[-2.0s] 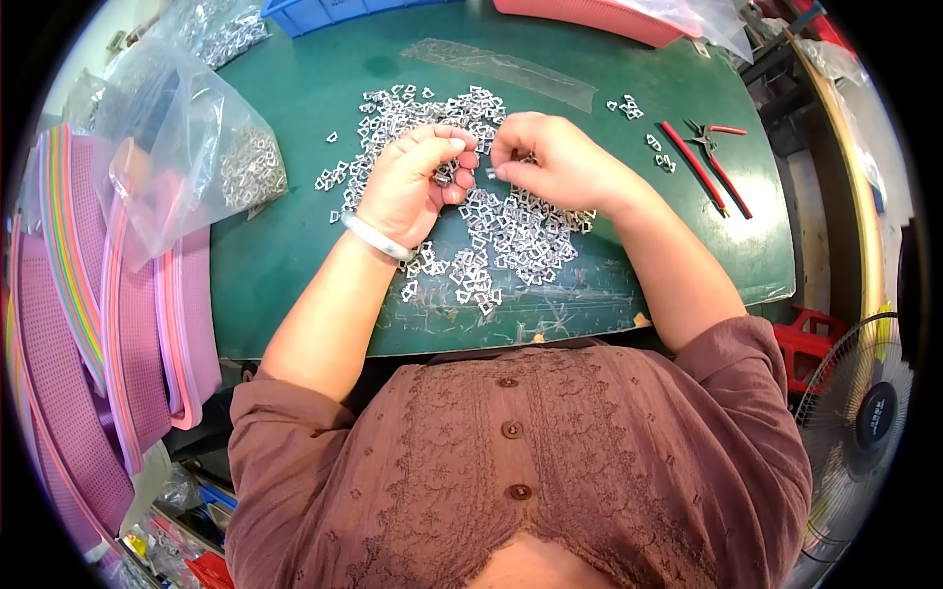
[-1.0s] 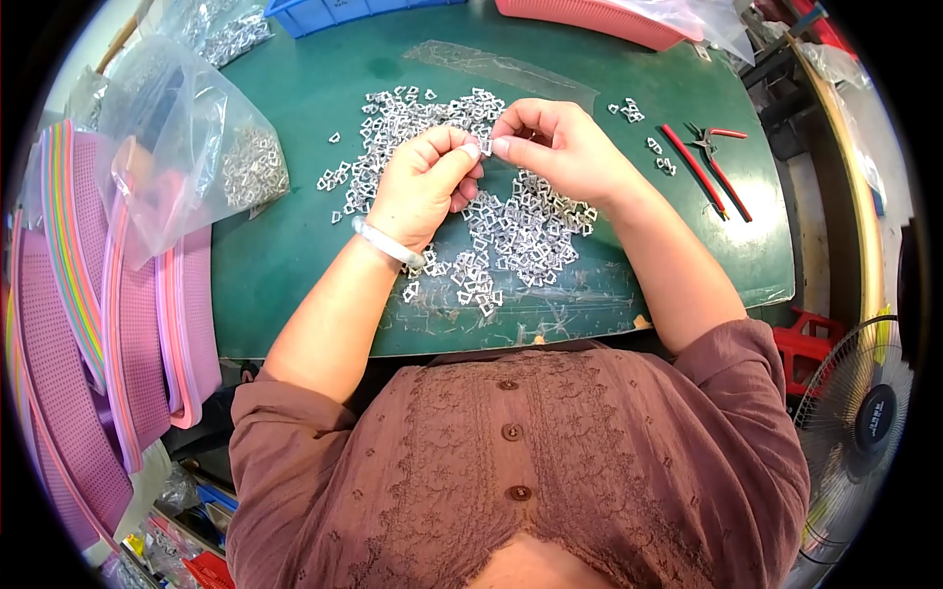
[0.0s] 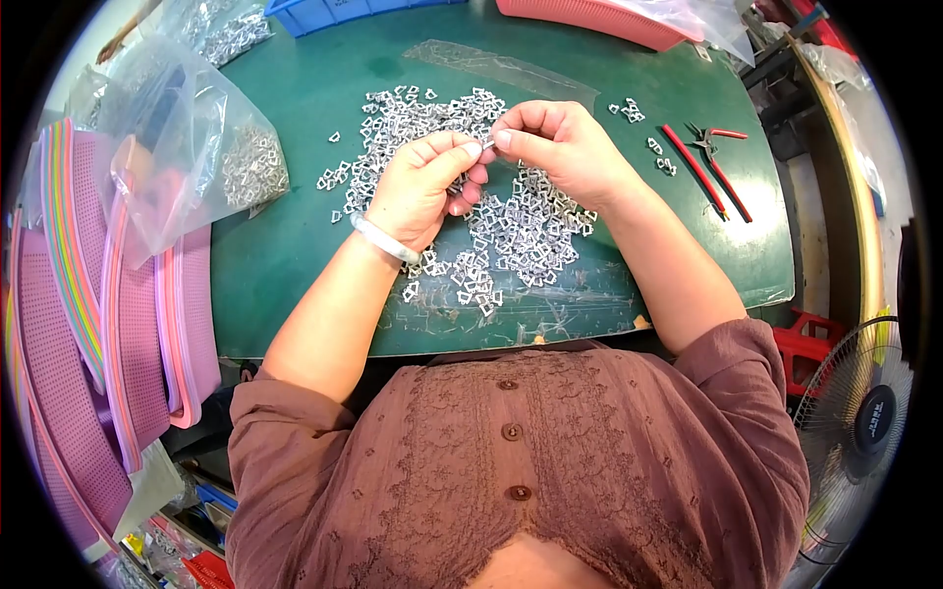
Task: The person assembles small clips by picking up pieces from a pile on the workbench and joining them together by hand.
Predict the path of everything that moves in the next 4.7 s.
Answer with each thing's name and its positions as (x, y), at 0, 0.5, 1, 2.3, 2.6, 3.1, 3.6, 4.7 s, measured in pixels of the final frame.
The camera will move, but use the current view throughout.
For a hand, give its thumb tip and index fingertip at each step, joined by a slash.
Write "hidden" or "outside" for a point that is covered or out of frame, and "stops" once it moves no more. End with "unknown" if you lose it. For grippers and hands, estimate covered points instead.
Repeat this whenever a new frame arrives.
bunch of small silver clips: (455, 184) (455, 178) (454, 172) (434, 164) (448, 167) hidden hidden hidden
left hand: (474, 147)/(485, 155) (475, 148)/(480, 148) (455, 140)/(465, 137) (445, 126)/(460, 138) (446, 124)/(466, 130) (225, 99)/(256, 74) (164, 86)/(177, 87) (328, 288)/(304, 239)
right hand: (498, 139)/(493, 143) (502, 144)/(488, 135) (494, 163)/(474, 145) (501, 162)/(501, 158) (485, 166)/(483, 157) (638, 131)/(628, 104) (616, 237)/(615, 198) (605, 283)/(611, 256)

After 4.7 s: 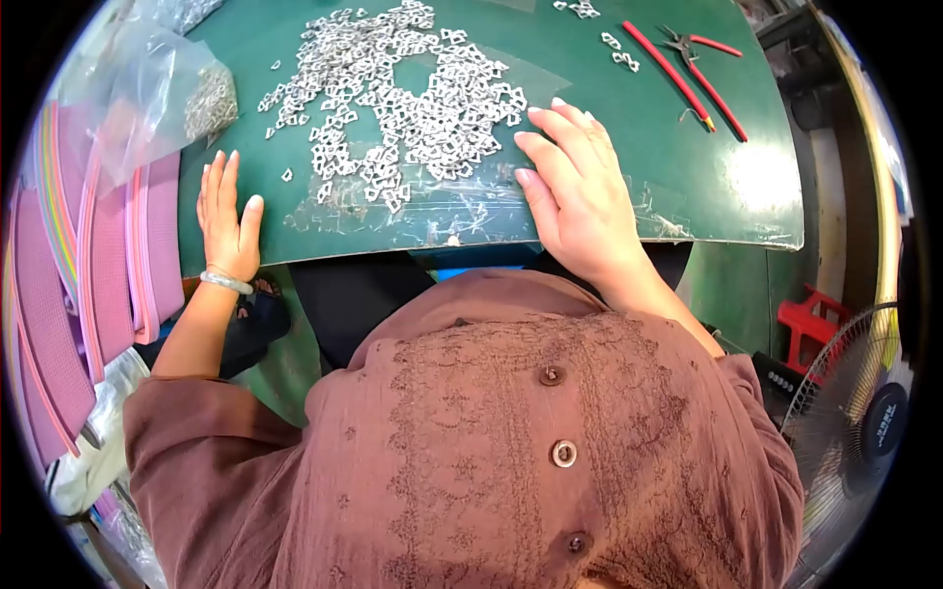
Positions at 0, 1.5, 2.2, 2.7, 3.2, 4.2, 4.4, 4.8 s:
left hand: (255, 198)/(234, 155) (250, 195)/(232, 154) (257, 195)/(235, 156) (257, 199)/(231, 158) (277, 206)/(244, 146) (288, 230)/(269, 166) (285, 230)/(267, 166) unknown
right hand: (527, 174)/(529, 139) (511, 192)/(504, 165) (527, 179)/(518, 147) (478, 186)/(464, 94) (426, 154)/(415, 61) (428, 128)/(437, 42) (464, 130)/(485, 63) (593, 257)/(605, 258)

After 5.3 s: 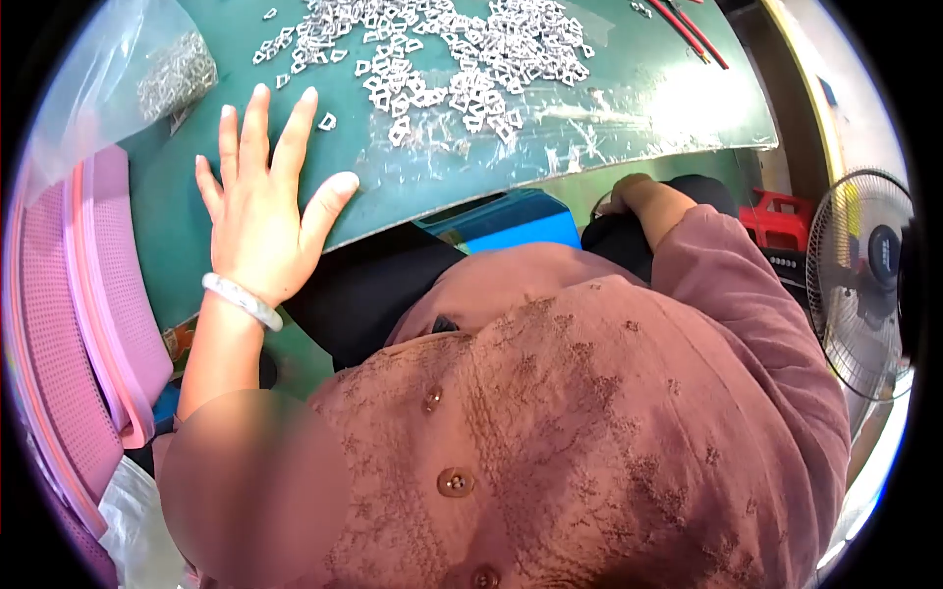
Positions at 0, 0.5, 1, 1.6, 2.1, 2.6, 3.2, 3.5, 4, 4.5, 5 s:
pile of small silver metal clips: (439, 47) (439, 47) (439, 47) (424, 5) (430, 28) (472, 8) outside stops
left hand: (342, 176)/(309, 99) (349, 187)/(311, 103) (364, 184)/(294, 81) (502, 111)/outside outside (448, 26)/outside outside outside outside outside outside
right hand: (601, 214)/(621, 204) (593, 230)/(609, 216) (651, 214)/(625, 199) (505, 74)/outside outside outside outside outside outside outside outside

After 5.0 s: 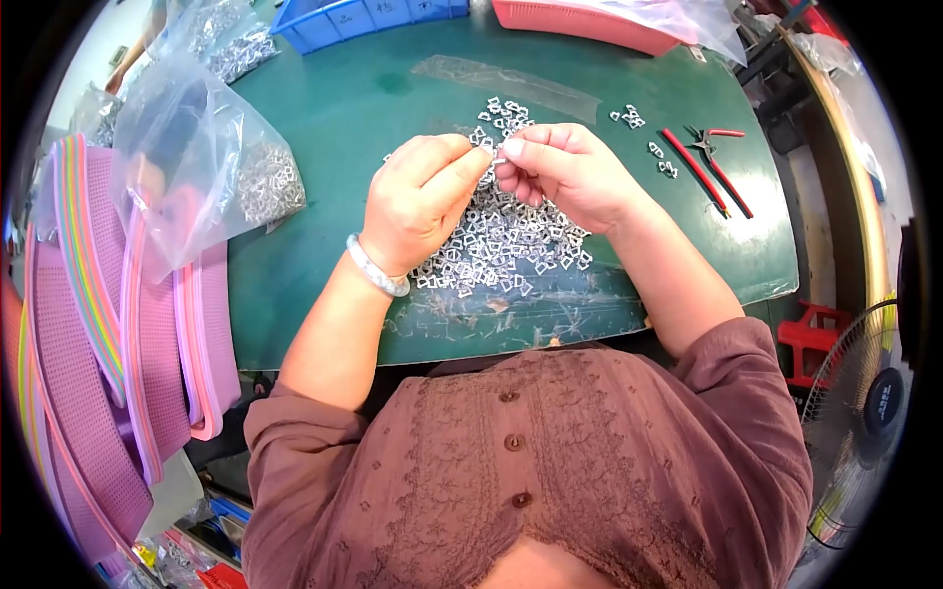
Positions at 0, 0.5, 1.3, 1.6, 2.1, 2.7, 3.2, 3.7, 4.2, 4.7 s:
small silver metal clip: (497, 158) (488, 161) (485, 160) (491, 161) (444, 146) hidden hidden hidden hidden hidden
small silver metal clip: hidden hidden hidden hidden hidden (485, 159) (487, 161) (490, 160) (441, 174) (448, 181)
left hand: (476, 166)/(484, 154) (480, 174)/(482, 172) (474, 168)/(478, 171) (478, 166)/(484, 163) (436, 147)/(444, 138) (476, 164)/(487, 167) (481, 166)/(488, 170) (480, 171)/(488, 161) (443, 152)/(461, 143) (455, 155)/(472, 151)
right hand: (510, 147)/(503, 163) (500, 156)/(496, 168) (500, 156)/(499, 169) (502, 152)/(499, 166) (509, 187)/(505, 176) (500, 157)/(496, 156) (501, 155)/(496, 164) (501, 155)/(496, 157) (511, 187)/(513, 177) (519, 183)/(518, 178)

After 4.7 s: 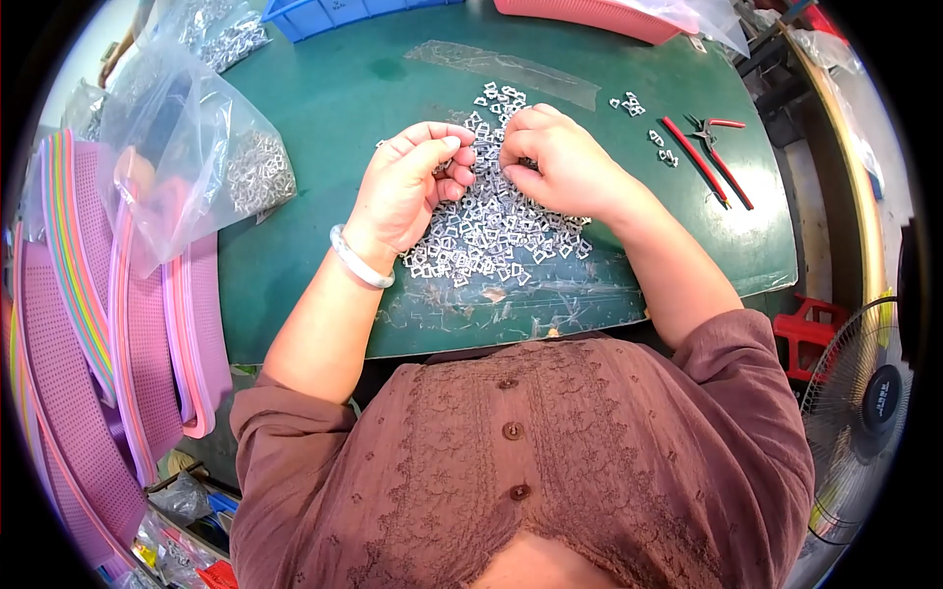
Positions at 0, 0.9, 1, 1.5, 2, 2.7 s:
left hand: (450, 139)/(468, 136) (457, 144)/(472, 143) (459, 145)/(474, 144) (483, 162)/(491, 164) (473, 152)/(489, 163) (468, 150)/(481, 159)
right hand: (517, 169)/(516, 164) (512, 184)/(511, 177) (509, 171)/(510, 166) (496, 146)/(491, 148) stops

